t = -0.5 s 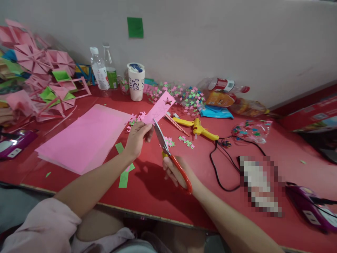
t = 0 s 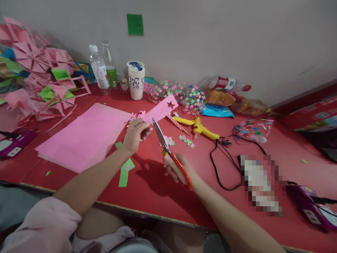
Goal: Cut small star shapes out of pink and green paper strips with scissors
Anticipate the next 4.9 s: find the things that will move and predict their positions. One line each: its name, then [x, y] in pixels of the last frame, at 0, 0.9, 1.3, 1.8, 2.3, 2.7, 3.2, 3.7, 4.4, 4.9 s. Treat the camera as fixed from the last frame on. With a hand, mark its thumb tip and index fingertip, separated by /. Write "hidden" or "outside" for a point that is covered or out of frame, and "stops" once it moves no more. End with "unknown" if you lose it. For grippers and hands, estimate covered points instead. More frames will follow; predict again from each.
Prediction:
pink paper strip with star cutout: [160, 110] [162, 119] [164, 120] [162, 123] [158, 123] [157, 124] [158, 126] [157, 127] stops
left hand: [149, 123]/[147, 130] [147, 118]/[144, 126] [149, 119]/[146, 124] [150, 119]/[147, 124] [147, 118]/[144, 123] [147, 118]/[145, 123] [149, 121]/[147, 124] stops

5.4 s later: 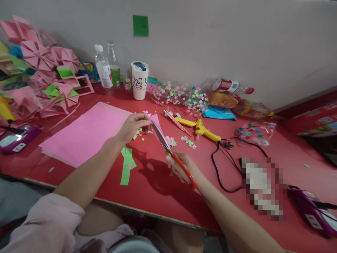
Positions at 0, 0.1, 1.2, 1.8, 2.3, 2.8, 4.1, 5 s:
pink paper strip with star cutout: [157, 125] [157, 126] [164, 127] [169, 126] [169, 124] [169, 124] [153, 118] [149, 126]
left hand: [151, 121]/[148, 127] [151, 121]/[148, 127] [152, 121]/[150, 122] [155, 122]/[152, 127] [156, 123]/[151, 130] [156, 122]/[151, 129] [150, 116]/[150, 119] [151, 118]/[150, 121]

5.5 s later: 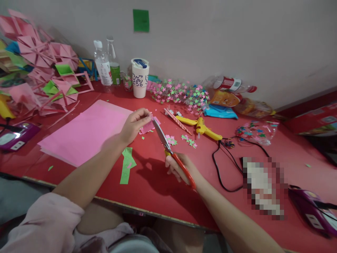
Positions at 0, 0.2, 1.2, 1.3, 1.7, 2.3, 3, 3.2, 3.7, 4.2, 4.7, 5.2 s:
red-handled scissors: [171, 151] [171, 151] [171, 151] [171, 151] [170, 152] [171, 151] [171, 151] [173, 149] [188, 142] [196, 138] [193, 137] [183, 148]
pink paper strip with star cutout: [148, 125] [149, 125] [147, 126] [147, 126] [148, 126] [156, 129] [156, 129] [157, 130] [172, 145] [178, 143] [178, 143] [156, 128]
left hand: [152, 117]/[150, 120] [151, 116]/[150, 120] [151, 117]/[148, 120] [151, 117]/[148, 120] [152, 117]/[149, 120] [155, 121]/[151, 122] [155, 121]/[151, 122] [156, 121]/[151, 122] [166, 136]/[164, 137] [163, 141]/[164, 143] [177, 141]/[170, 142] [155, 127]/[152, 125]
right hand: [162, 155]/[167, 166] [163, 156]/[168, 166] [162, 154]/[170, 166] [162, 154]/[170, 166] [163, 153]/[169, 166] [163, 155]/[167, 166] [163, 153]/[169, 165] [165, 151]/[170, 163] [173, 146]/[180, 154] [179, 141]/[186, 150] [177, 140]/[184, 149] [172, 154]/[182, 158]

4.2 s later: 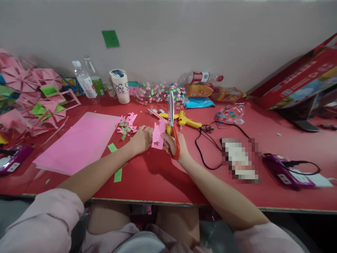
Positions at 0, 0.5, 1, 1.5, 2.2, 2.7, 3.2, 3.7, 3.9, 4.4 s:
red-handled scissors: [172, 127] [170, 127] [165, 139] [162, 142] stops
pink paper strip with star cutout: [159, 135] [159, 135] [139, 126] [138, 127] stops
left hand: [150, 137]/[151, 139] [157, 133]/[153, 136] [138, 125]/[135, 124] [137, 122]/[136, 123] [138, 122]/[134, 121] [138, 122]/[134, 121] [138, 122]/[133, 121] [137, 122]/[133, 120] [137, 122]/[133, 120] [136, 120]/[133, 124]
right hand: [159, 133]/[167, 140] [158, 132]/[166, 139] [156, 145]/[167, 148] [153, 150]/[167, 153] [153, 150]/[166, 154] stops

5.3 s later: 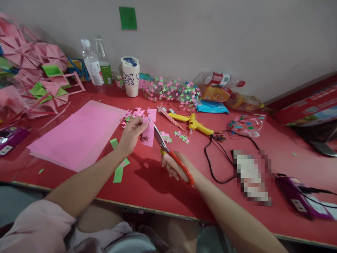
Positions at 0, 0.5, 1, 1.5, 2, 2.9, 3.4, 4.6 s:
pink paper strip with star cutout: [149, 127] [149, 128] [149, 128] [146, 126] [142, 126] [148, 119] [135, 121] [133, 121]
left hand: [150, 122]/[142, 130] [151, 123]/[143, 130] [149, 122]/[142, 129] [146, 123]/[143, 122] [146, 118]/[142, 119] [155, 130]/[152, 131] [144, 120]/[147, 128] [143, 121]/[144, 130]
right hand: [161, 152]/[165, 165] [158, 151]/[164, 165] [159, 151]/[167, 163] [159, 153]/[169, 162] [159, 153]/[168, 162] [166, 146]/[167, 161] [158, 153]/[164, 165] [158, 153]/[164, 167]

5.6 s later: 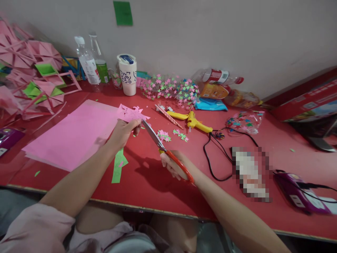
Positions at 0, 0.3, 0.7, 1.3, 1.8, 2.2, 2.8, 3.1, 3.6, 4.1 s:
pink paper strip with star cutout: [131, 115] [130, 115] [131, 115] [130, 116] [132, 119] [133, 122] [135, 125] [137, 125] [136, 125] [133, 119]
left hand: [140, 121]/[138, 129] [139, 121]/[138, 128] [139, 121]/[139, 127] [140, 122]/[139, 129] [142, 121]/[142, 128] [142, 121]/[144, 131] [144, 122]/[146, 136] [144, 123]/[148, 136] [145, 122]/[149, 135] [144, 120]/[145, 128]

